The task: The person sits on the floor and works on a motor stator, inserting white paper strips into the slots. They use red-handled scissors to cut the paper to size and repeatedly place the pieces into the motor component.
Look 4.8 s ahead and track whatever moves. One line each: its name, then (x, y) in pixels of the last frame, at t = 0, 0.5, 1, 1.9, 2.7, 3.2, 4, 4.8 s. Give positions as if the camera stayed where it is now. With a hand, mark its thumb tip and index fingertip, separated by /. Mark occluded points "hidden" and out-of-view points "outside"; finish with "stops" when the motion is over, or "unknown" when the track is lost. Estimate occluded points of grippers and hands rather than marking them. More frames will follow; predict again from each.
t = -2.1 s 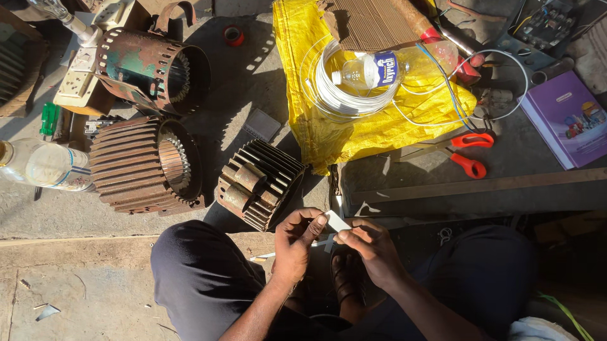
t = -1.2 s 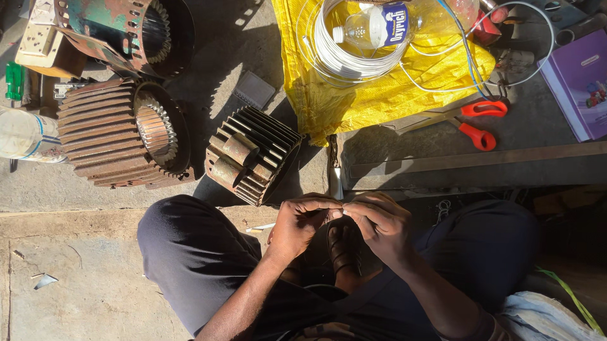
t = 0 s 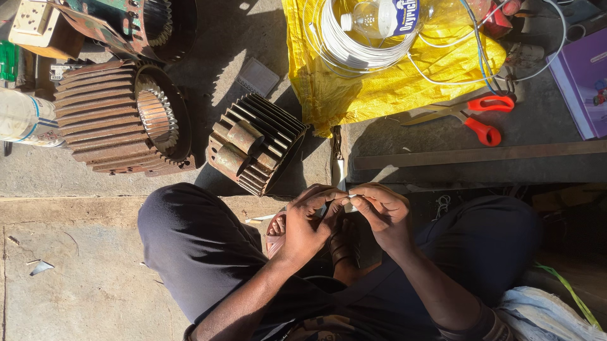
white paper strip: (350, 202) (349, 206) (351, 202) (349, 206) (344, 186) (345, 169) (347, 148) hidden
long steel ruler: (488, 154) (488, 154) (488, 154) (488, 154) (488, 154) (499, 150) (493, 151) (509, 162)
left hand: (341, 206)/(344, 197) (346, 206)/(348, 197) (347, 209)/(350, 199) (345, 202)/(346, 198) (344, 191)/(343, 179) (356, 167)/(360, 150) (368, 190)/(363, 160) (365, 156)/(364, 153)
right hand: (353, 201)/(351, 192) (355, 202)/(353, 195) (358, 203)/(356, 195) (356, 198)/(352, 194) (357, 189)/(363, 160) (388, 157)/(389, 154) (378, 145)/(376, 135) (389, 138)/(379, 125)

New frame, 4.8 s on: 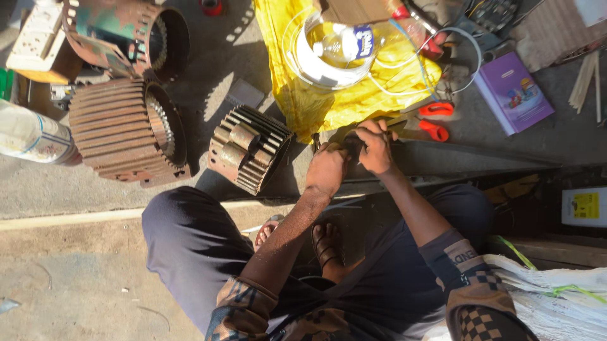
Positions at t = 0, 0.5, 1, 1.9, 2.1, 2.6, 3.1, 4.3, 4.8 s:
long steel ruler: (460, 152) (469, 162) (459, 158) (447, 152) (452, 159) (457, 154) (460, 150) (462, 142) (458, 141)
left hand: (344, 159)/(343, 158) (335, 135)/(332, 134) (336, 131)/(335, 132) (336, 132)/(335, 130) (338, 136)/(338, 138) (336, 149)/(334, 142) (332, 158)/(322, 141) (359, 190)/(349, 163) (350, 184)/(350, 162)
right hand: (362, 144)/(353, 133) (364, 156)/(362, 148) (354, 159)/(352, 156) (353, 165)/(349, 160) (353, 172)/(350, 166) (354, 171)/(350, 163) (354, 167)/(352, 162) (360, 153)/(358, 145) (360, 153)/(361, 146)

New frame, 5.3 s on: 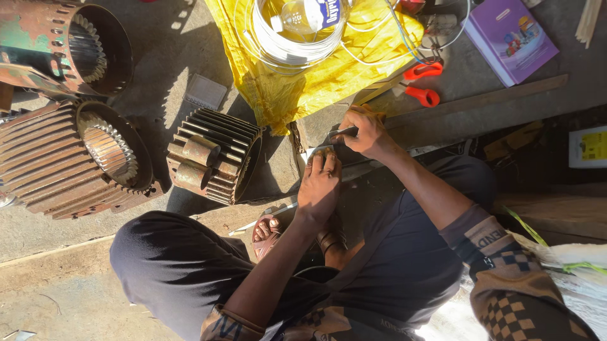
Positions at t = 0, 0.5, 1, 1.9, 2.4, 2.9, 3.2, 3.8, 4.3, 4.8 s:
white paper strip: (309, 154) (331, 153) hidden hidden (292, 214) (305, 230) (303, 236) (306, 238) (307, 232) (307, 226)
long steel ruler: (451, 106) (458, 115) (447, 129) (443, 123) (449, 117) (447, 123) stops
left hand: (337, 176)/(334, 155) (331, 145)/(320, 135) (325, 135)/(319, 130) (324, 156)/(329, 145) (303, 221)/(304, 198) (294, 232)/(292, 227) (298, 237)/(298, 225) (293, 241)/(296, 232) (296, 236)/(299, 230) (297, 230)/(297, 217)
right hand: (338, 138)/(346, 131) (350, 148)/(350, 139) (353, 161)/(334, 144) (352, 175)/(342, 162) (351, 174)/(348, 164) (311, 248)/(311, 228) (305, 248)/(308, 231) (303, 238)/(303, 219) (304, 241)/(303, 230) (309, 239)/(311, 222)

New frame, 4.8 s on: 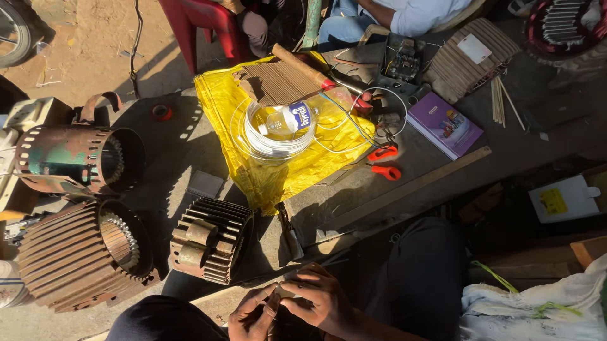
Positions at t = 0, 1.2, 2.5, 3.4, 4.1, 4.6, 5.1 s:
white paper strip: (283, 292) (272, 294) (240, 249) hidden hidden hidden hidden
small finned motor stator: (211, 241) (211, 241) (211, 241) (211, 241) (189, 243) (183, 240) (181, 243)
left hand: (274, 299)/(274, 287) (255, 299)/(256, 300) (263, 295)/(262, 297) (247, 309)/(245, 304) (138, 218)/(144, 219) (142, 236)/(150, 234) (150, 233)/(156, 233)
right hand: (284, 302)/(284, 285) (272, 297)/(269, 284) (234, 252)/(234, 256) (234, 260)/(233, 251) (234, 251)/(235, 251) (231, 251)/(225, 242) (240, 235)/(235, 230)

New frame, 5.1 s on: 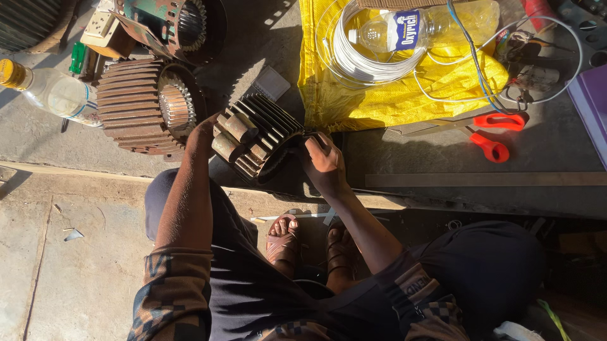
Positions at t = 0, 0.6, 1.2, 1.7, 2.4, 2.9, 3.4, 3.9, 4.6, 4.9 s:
white paper strip: hidden hidden hidden (343, 180) (316, 210) (324, 228) (325, 236) (327, 238) (328, 234) (329, 232)
left hand: (235, 115)/(240, 117) (241, 112)/(246, 114) (253, 203)/(251, 197) (295, 215)/(298, 205) (311, 219)/(310, 207) (313, 221)/(317, 214) (314, 224)/(316, 216) (314, 224)/(316, 216) (321, 226)/(321, 219) (315, 228)/(314, 218)
right hand: (311, 151)/(308, 145) (306, 155)/(308, 150) (328, 208)/(333, 188) (348, 189)/(353, 183) (324, 216)/(324, 209) (320, 219)/(321, 210) (319, 220)/(319, 214) (318, 225)/(317, 219) (324, 224)/(320, 221) (327, 225)/(324, 220)

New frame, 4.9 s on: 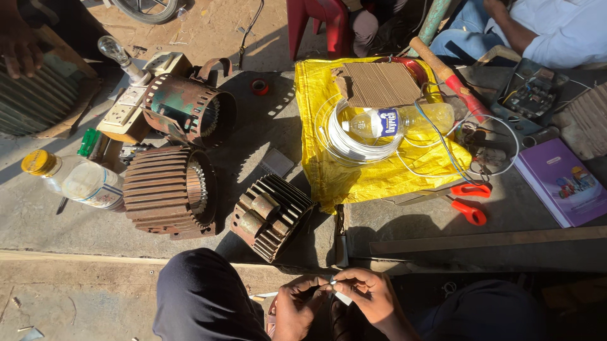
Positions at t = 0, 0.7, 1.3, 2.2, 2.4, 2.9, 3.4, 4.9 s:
white paper strip: (341, 296) (341, 293) (340, 295) (348, 292) (340, 285) (338, 281) (343, 305) (330, 271)
left hand: (328, 291)/(326, 282) (326, 285)/(324, 283) (326, 293)/(311, 274) (337, 289)/(336, 285) (330, 288)/(328, 277) (333, 285)/(334, 278) (334, 292)/(336, 289) (324, 271)/(323, 266)
right hand: (339, 288)/(335, 284) (342, 279)/(336, 275) (342, 283)/(338, 278) (346, 278)/(342, 281) (341, 283)/(337, 281) (343, 282)/(340, 274) (344, 289)/(343, 292) (390, 183)/(405, 191)

